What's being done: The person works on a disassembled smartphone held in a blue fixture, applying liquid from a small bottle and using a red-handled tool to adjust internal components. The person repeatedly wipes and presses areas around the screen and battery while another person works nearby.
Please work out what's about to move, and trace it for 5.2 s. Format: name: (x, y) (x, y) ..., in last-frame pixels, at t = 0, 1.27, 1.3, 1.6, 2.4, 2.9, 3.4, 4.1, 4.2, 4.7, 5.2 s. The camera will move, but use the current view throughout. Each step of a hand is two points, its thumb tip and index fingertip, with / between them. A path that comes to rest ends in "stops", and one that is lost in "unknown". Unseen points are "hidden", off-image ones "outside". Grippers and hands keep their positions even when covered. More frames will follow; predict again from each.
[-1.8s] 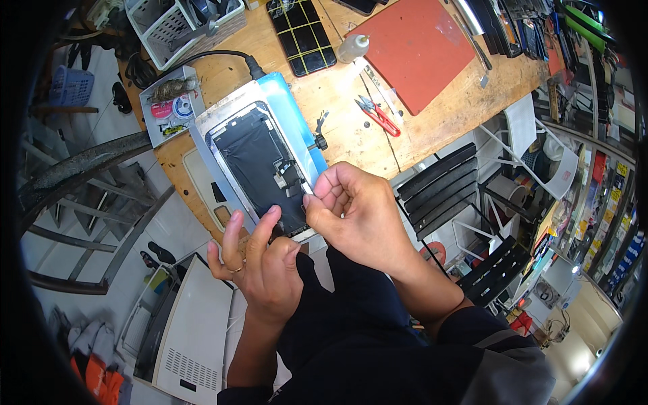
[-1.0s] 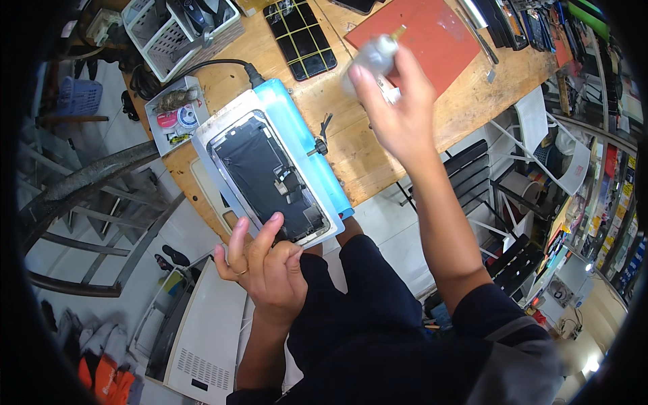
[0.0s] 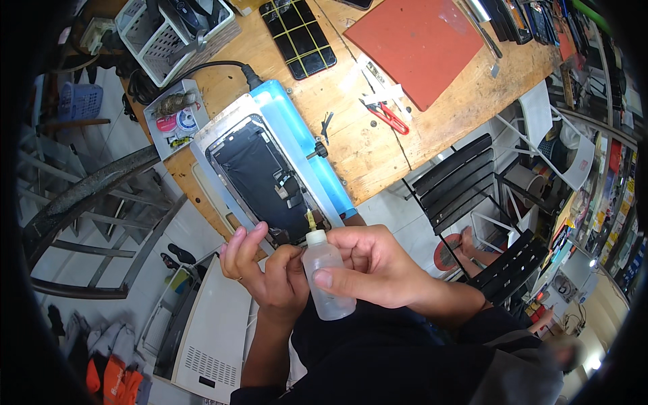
small clear squeeze bottle with needle tip: (327, 277) (377, 101) (377, 74) (335, 5) stops
left hand: (298, 246)/(291, 251) (301, 253)/(289, 254) (301, 252)/(287, 253) (302, 247)/(279, 241) (307, 245)/(285, 239) (308, 244)/(288, 240) (311, 245)/(289, 240) (314, 245)/(292, 241) (315, 246)/(292, 242) (306, 253)/(285, 245) (313, 254)/(288, 249)
right hand: (316, 279)/(307, 270) (357, 116)/(359, 92) (358, 78)/(365, 57) (334, 10)/outside (315, 210)/(338, 210) (321, 204)/(322, 193) (317, 205)/(321, 188) (321, 201)/(327, 190) (321, 201)/(327, 191) (317, 202)/(327, 202) (316, 203)/(325, 199)

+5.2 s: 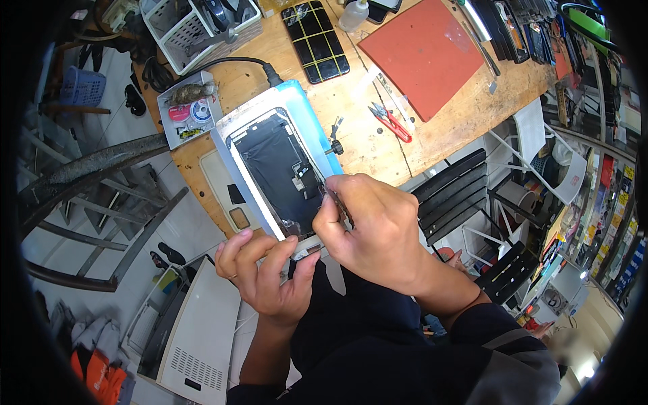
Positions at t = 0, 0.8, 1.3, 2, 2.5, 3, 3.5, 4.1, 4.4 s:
left hand: (319, 251)/(294, 245) (319, 255)/(292, 246) (305, 249)/(291, 238) unknown
right hand: (328, 198)/(338, 194) (317, 173)/(327, 157) (307, 163)/(319, 159) (307, 161)/(320, 159) (309, 159)/(315, 145) (331, 174)/(299, 141) (312, 153)/(303, 134) (303, 139)/(304, 129) (303, 137)/(302, 128)

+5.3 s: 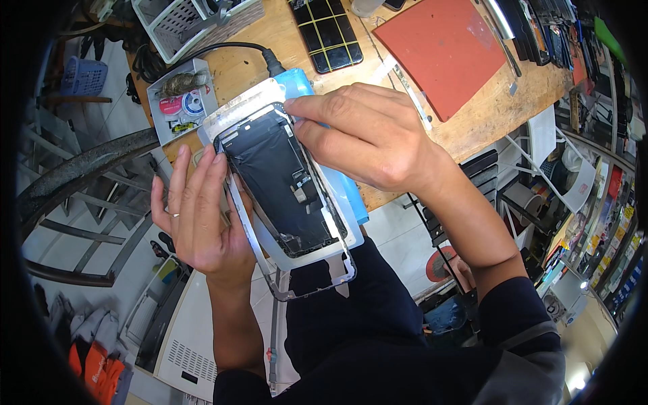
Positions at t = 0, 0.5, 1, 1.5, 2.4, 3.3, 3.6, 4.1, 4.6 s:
small clear squeeze bottle with needle tip: (366, 6) (366, 6) (366, 6) (390, 67) (319, 242) (328, 245) (380, 1) outside outside
thin black phone bezel frame: (285, 198) (284, 200) (287, 195) (273, 182) (273, 182) (273, 182) (273, 182) (273, 182) (283, 195)
left hand: (230, 183)/(221, 153) (226, 178)/(220, 153) (221, 188)/(215, 156) (227, 235)/(220, 213) (242, 243)/(239, 234) (241, 241)/(238, 233) (230, 224)/(219, 207) (245, 214)/(204, 168) (235, 191)/(215, 160)
right hand: (310, 138)/(318, 132) (311, 142)/(316, 134) (371, 55)/(380, 35) (371, 71)/(376, 58) (296, 205)/(286, 231) (315, 205)/(302, 212) (373, 7)/outside (355, 206)/(337, 178) (324, 171)/(313, 147)

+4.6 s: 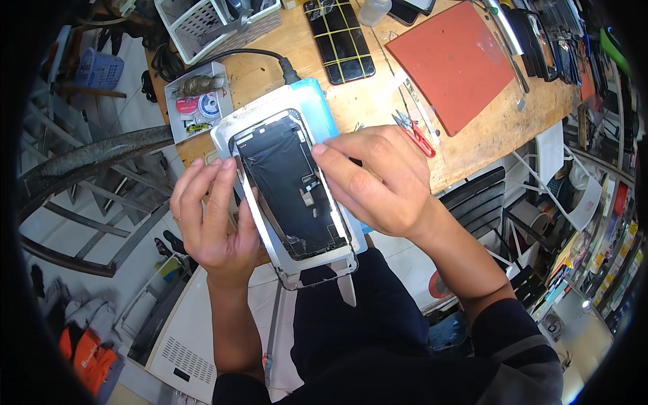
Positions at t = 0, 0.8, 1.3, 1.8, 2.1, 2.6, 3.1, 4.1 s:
thin black phone bezel frame: (293, 196) (293, 202) (294, 202) (295, 204) (295, 204) (295, 205) (293, 206) (288, 211)
left hand: (245, 192)/(228, 160) (235, 178)/(231, 153) (234, 177)/(233, 154) (235, 172)/(234, 154) (238, 169)/(234, 157) (239, 168)/(234, 157) (239, 169)/(234, 156) (240, 163)/(228, 154)
right hand: (333, 178)/(323, 153) (320, 149)/(322, 140) (321, 152)/(334, 147) (320, 147)/(325, 136) (319, 144)/(330, 139) stops

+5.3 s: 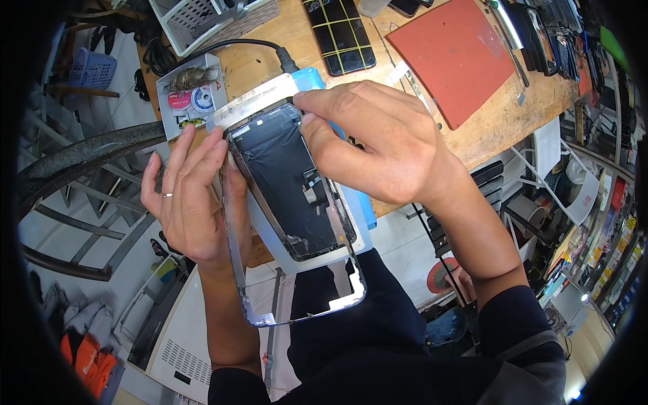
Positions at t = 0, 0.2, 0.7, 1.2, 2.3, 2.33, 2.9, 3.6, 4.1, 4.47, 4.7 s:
thin black phone bezel frame: (289, 211) (289, 210) (296, 205) (294, 207) (462, 84) (497, 120) hidden hidden hidden hidden hidden
left hand: (229, 155)/(223, 144) (227, 155)/(222, 142) (227, 161)/(224, 146) (222, 160)/(221, 143) (368, 207)/(375, 151) (410, 247)/(418, 180) unknown

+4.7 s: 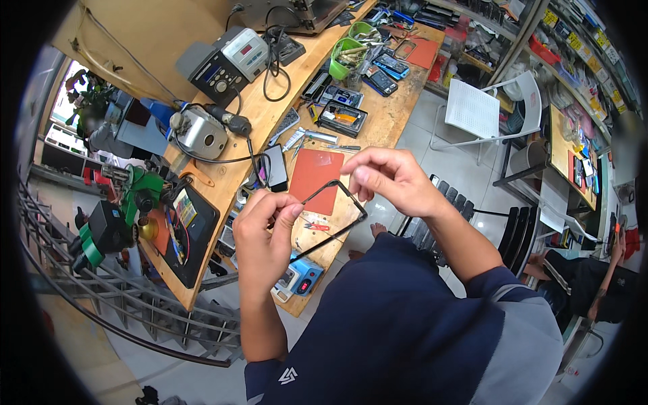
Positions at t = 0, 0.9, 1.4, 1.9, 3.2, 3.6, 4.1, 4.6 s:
thin black phone bezel frame: (314, 221) (321, 195) (404, 115) (410, 70) hidden hidden hidden hidden
left hand: (299, 204)/(292, 202) (275, 210)/(277, 208) (304, 197)/(311, 211) (321, 191)/(325, 199) (361, 336)/(364, 335) (294, 294)/(300, 294) (287, 273)/(290, 272) (289, 271)/(292, 270)
right hand: (352, 180)/(343, 180) (370, 170)/(371, 169) (423, 119)/(422, 122) (426, 72)/(424, 76) (325, 266)/(323, 253) (309, 252)/(309, 250) (303, 257)/(305, 256) (292, 275)/(295, 242)

